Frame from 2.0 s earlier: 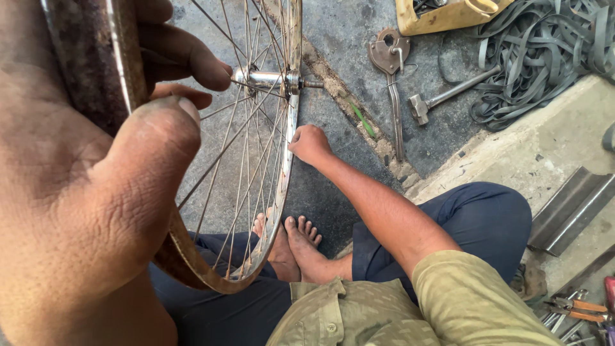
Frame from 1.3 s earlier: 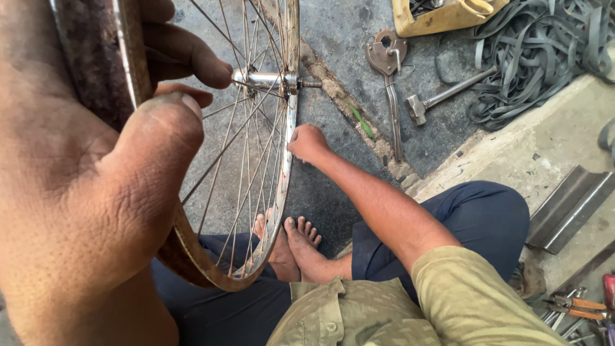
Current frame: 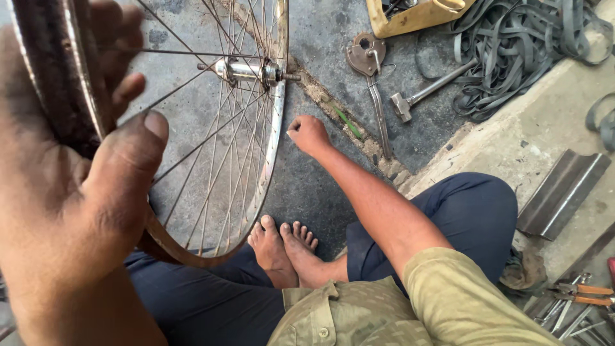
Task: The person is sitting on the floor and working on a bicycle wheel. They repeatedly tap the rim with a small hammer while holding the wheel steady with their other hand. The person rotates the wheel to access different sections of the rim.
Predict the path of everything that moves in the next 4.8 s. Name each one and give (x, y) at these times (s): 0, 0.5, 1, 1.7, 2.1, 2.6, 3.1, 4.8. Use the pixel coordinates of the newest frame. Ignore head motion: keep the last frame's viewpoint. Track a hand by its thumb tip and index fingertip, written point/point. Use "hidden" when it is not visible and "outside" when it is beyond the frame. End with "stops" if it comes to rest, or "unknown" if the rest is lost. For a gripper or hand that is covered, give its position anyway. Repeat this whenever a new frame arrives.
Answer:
spoked bicycle wheel: (244, 70) (238, 65) (239, 64) (235, 60) (239, 69) (239, 68) (240, 69) (271, 87)
small piece of white chalk: (290, 134) hidden hidden hidden hidden hidden hidden (427, 83)
left hand: (157, 126)/(93, 49) (138, 132)/(90, 43) (144, 135)/(102, 44) (145, 138)/(96, 41) (138, 135)/(91, 44) (136, 125)/(109, 43) (141, 138)/(106, 52) outside
right hand: (286, 130)/(289, 130) (278, 124)/(280, 124) (280, 128)/(279, 126) (281, 126)/(276, 125) (276, 129)/(275, 128) (286, 135)/(288, 134) (280, 144)/(280, 143) (428, 85)/(429, 84)

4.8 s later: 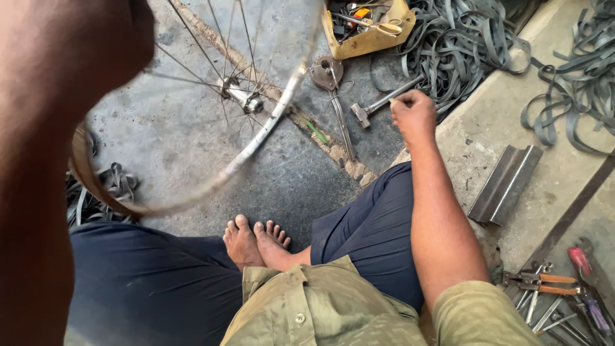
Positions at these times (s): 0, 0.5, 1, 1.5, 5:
spoked bicycle wheel: (238, 94) (242, 58) (239, 75) (245, 72) (232, 86)
left hand: (131, 1)/(132, 7) (207, 73)/(131, 7) (190, 109)/(120, 52) (190, 115)/(162, 73) (165, 32)/outside
right hand: (394, 103)/(395, 102) (376, 111)/(379, 110) (359, 114)/(361, 113) (351, 118)/(352, 116) (390, 120)/(390, 106)

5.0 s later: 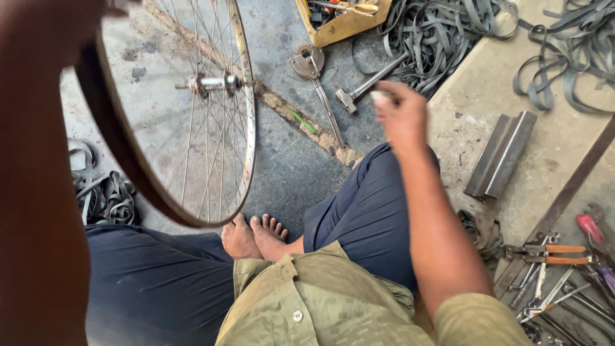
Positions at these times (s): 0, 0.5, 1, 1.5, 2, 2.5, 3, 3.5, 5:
spoked bicycle wheel: (211, 85) (215, 44) (211, 81) (200, 81) (194, 77) (188, 75) stops
small piece of white chalk: (378, 96) (333, 124) (295, 147) (287, 155) (279, 161) (272, 168) hidden hidden hidden
left hand: (139, 38)/outside (173, 111)/(125, 64) (125, 70)/(123, 45) (113, 109)/(120, 85) (117, 120)/(116, 83) (117, 110)/(118, 72) (112, 107)/(121, 73) (116, 116)/(108, 64) (113, 137)/(90, 63)
right hand: (381, 103)/(380, 89) (352, 116)/(350, 112) (296, 147)/(295, 143) (260, 174)/(263, 173) (261, 181)/(262, 180) (268, 167)/(268, 166) (265, 160)/(267, 160) (266, 166)/(268, 167) (266, 149)/(268, 149)

